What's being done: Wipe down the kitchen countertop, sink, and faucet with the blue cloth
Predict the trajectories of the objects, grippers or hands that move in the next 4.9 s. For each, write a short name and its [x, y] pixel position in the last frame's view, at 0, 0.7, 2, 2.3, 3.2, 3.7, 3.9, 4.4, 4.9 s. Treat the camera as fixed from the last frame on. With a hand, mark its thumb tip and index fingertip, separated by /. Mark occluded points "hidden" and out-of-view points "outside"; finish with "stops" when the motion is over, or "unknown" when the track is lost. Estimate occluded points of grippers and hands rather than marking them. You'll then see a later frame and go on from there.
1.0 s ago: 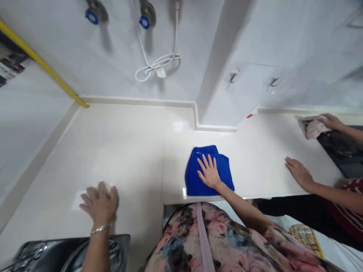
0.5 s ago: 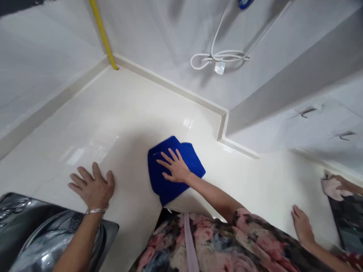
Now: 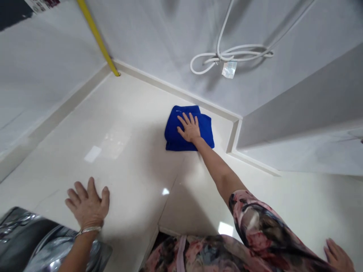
blue cloth: [189, 128] [208, 161] [95, 162] [88, 155] [100, 210] [131, 233] [118, 232] [77, 213] [63, 204]
left hand: [106, 190]/[91, 178] [107, 187]/[93, 178] outside outside outside outside outside outside outside
right hand: [178, 128]/[178, 117] [204, 155]/[210, 144] [71, 175]/[65, 161] [61, 170]/[55, 157] [81, 237]/[65, 241] [118, 253]/[113, 252] [107, 249]/[103, 247] [64, 228]/[62, 223] [52, 221]/[50, 216]

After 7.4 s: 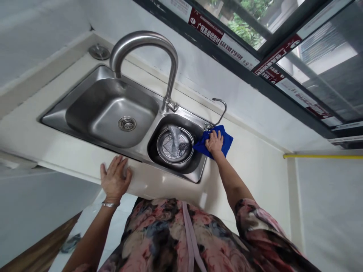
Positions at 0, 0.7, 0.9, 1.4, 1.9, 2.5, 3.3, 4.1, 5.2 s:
blue cloth: [214, 142] [206, 175] [205, 184] [186, 181] [144, 162] [114, 152] [147, 130] [152, 102] [156, 119]
left hand: [129, 168]/[128, 159] [130, 169]/[129, 159] [129, 170]/[129, 160] [92, 155]/[87, 146] [96, 148]/[73, 141] [87, 148]/[72, 140] [89, 148]/[71, 140] [86, 148]/[68, 140] [85, 147]/[67, 140]
right hand: [208, 140]/[209, 135] [201, 175]/[199, 171] [198, 184]/[197, 180] [178, 181]/[181, 175] [135, 167]/[138, 159] [104, 161]/[105, 152] [143, 133]/[141, 128] [152, 101]/[150, 94] [162, 122]/[157, 117]

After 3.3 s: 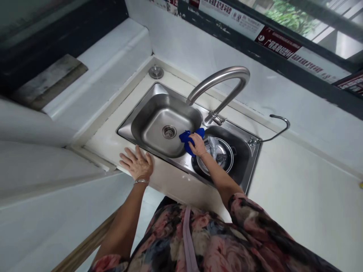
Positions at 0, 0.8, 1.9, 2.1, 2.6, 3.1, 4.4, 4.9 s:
blue cloth: [192, 139] [196, 112] [199, 128] [213, 129] [237, 131] [222, 124] [239, 143] [246, 174]
right hand: [188, 142]/[186, 137] [196, 111]/[194, 104] [204, 131]/[199, 126] [215, 131]/[212, 125] [243, 132]/[243, 124] [225, 122]/[224, 116] [240, 137]/[241, 137] unknown

